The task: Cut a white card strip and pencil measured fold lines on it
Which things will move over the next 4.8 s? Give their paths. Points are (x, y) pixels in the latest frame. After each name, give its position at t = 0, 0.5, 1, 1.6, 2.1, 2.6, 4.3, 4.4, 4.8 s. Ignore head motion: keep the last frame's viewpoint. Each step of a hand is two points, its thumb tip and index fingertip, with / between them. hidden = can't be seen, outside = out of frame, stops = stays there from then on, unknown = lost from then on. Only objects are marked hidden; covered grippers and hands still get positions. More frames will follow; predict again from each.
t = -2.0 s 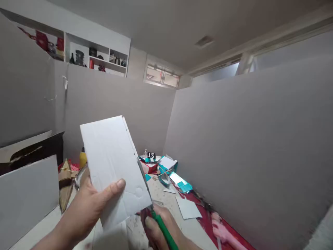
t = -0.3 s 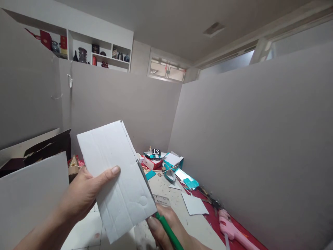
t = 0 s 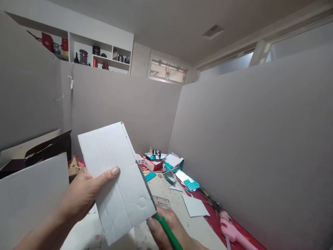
white card piece: (117, 181) (119, 184) (121, 186) (122, 187) (123, 187) (118, 190) (103, 194) (103, 193) (117, 198)
large scissors with green and red handles: (157, 215) (158, 215) (160, 214) (163, 221) (163, 216) (156, 215) (169, 214) (168, 214) (165, 212)
left hand: (121, 167)/(117, 153) (123, 169)/(121, 157) (123, 169)/(122, 156) (125, 168)/(122, 155) (124, 170)/(124, 161) (113, 165)/(117, 155) (107, 166)/(107, 159) (107, 166)/(107, 159) (118, 169)/(116, 158)
right hand: (149, 220)/(145, 229) (145, 224)/(145, 225) (144, 222)/(145, 229) (141, 222)/(147, 226) (139, 221)/(142, 231) (139, 224)/(146, 236) (173, 218)/outside (171, 217)/(172, 249) (165, 219)/(164, 238)

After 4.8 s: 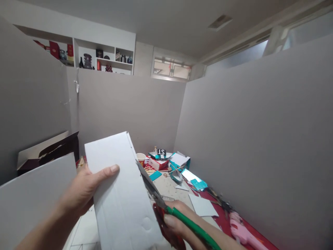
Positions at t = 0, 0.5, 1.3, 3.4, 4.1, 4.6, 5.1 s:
white card piece: (121, 194) (132, 196) (133, 197) (138, 199) (138, 198) (142, 202) (144, 201)
large scissors with green and red handles: (168, 209) (171, 208) (168, 207) (173, 211) stops
left hand: (121, 167)/(120, 157) (125, 169)/(128, 162) (128, 170)/(127, 162) (133, 173)/(129, 161) (132, 172)/(129, 160) (135, 174)/(130, 160) (136, 176)/(134, 164)
right hand: (166, 215)/(167, 234) (164, 220)/(162, 227) (157, 219)/(153, 222) (165, 233)/(147, 213) (159, 230)/(150, 214) (157, 237)/(147, 207) (154, 216)/(148, 212)

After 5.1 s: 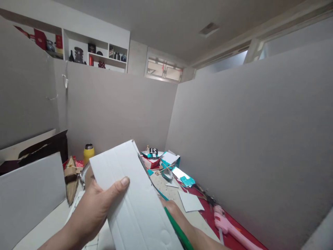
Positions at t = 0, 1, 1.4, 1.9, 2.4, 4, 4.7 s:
white card piece: (136, 202) (109, 223) (109, 223) (109, 225) (109, 226) (108, 227) (105, 230)
large scissors with green and red handles: (166, 210) (151, 227) (153, 230) (150, 229) hidden (146, 229) (149, 216)
thin teal card offcut: hidden (138, 210) (139, 212) (141, 210) (143, 211) (138, 210) (107, 237)
left hand: (129, 177)/(127, 164) (108, 185)/(109, 187) (109, 184)/(111, 188) (110, 192)/(108, 193) (113, 190)/(109, 196) (115, 187)/(98, 197) (115, 185)/(100, 200)
right hand: (146, 216)/(140, 212) outside/(135, 241) (136, 246)/(133, 246) (136, 243)/(135, 242) unknown

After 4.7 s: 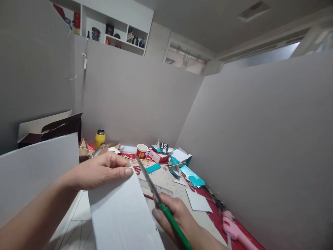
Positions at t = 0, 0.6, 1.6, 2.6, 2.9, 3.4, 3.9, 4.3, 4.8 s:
white card piece: (125, 212) (121, 171) (143, 231) (144, 234) (142, 233) (141, 235) (143, 240) (142, 240) (138, 236)
large scissors with green and red handles: (162, 206) (169, 183) (191, 207) (179, 234) (174, 227) (172, 234) (173, 235) stops
thin teal card offcut: (127, 220) (91, 241) stops
left hand: (135, 171)/(118, 183) (106, 137)/(104, 142) (145, 177)/(143, 185) (146, 185)/(137, 191) (143, 181)/(135, 188) (143, 181)/(129, 191) (145, 183)/(124, 194) (145, 184)/(131, 195) (144, 183)/(129, 195)
right hand: (151, 209)/(156, 216) (170, 186)/(174, 187) (192, 228)/(169, 213) (169, 243)/(171, 247) (159, 235)/(159, 239) (158, 245)/(155, 245) (158, 247)/(157, 246) (159, 244)/(156, 247) (159, 247)/(155, 247)

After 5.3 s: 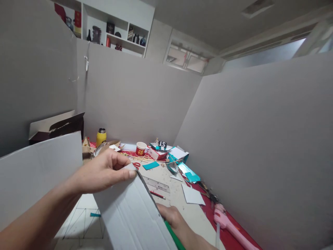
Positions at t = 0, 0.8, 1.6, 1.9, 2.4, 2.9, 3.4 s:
white card piece: (133, 212) (134, 216) (130, 216) (130, 217) (132, 219) (133, 217) (130, 219)
large scissors with green and red handles: (164, 220) (165, 217) (162, 221) (161, 220) (161, 221) (162, 220) (162, 212)
left hand: (139, 174)/(129, 185) (140, 173)/(127, 186) (137, 172)/(125, 187) (139, 173)/(126, 187) (139, 172)/(122, 184) stops
right hand: (149, 225)/(148, 225) (153, 227)/(158, 227) (150, 227)/(153, 228) (149, 230)/(152, 227) (151, 224)/(150, 227) (151, 225)/(147, 228) (150, 212)/(151, 215)

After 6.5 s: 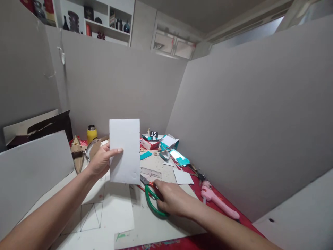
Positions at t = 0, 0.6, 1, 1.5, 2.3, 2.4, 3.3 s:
white card piece: (125, 151) (107, 144) (99, 151) (104, 148) (108, 152) stops
large scissors with green and red handles: (152, 194) (169, 172) (146, 172) (146, 179) stops
left hand: (124, 150)/(124, 144) (105, 137)/(107, 133) (95, 139)/(98, 137) (102, 139)/(104, 132) (105, 141)/(108, 134) (105, 141)/(107, 133) (108, 141)/(110, 136)
right hand: (162, 202)/(157, 194) (160, 178)/(161, 175) (143, 185)/(136, 179) (139, 197)/(138, 187) (141, 193)/(136, 187) (141, 192)/(138, 187) (140, 190)/(137, 185)

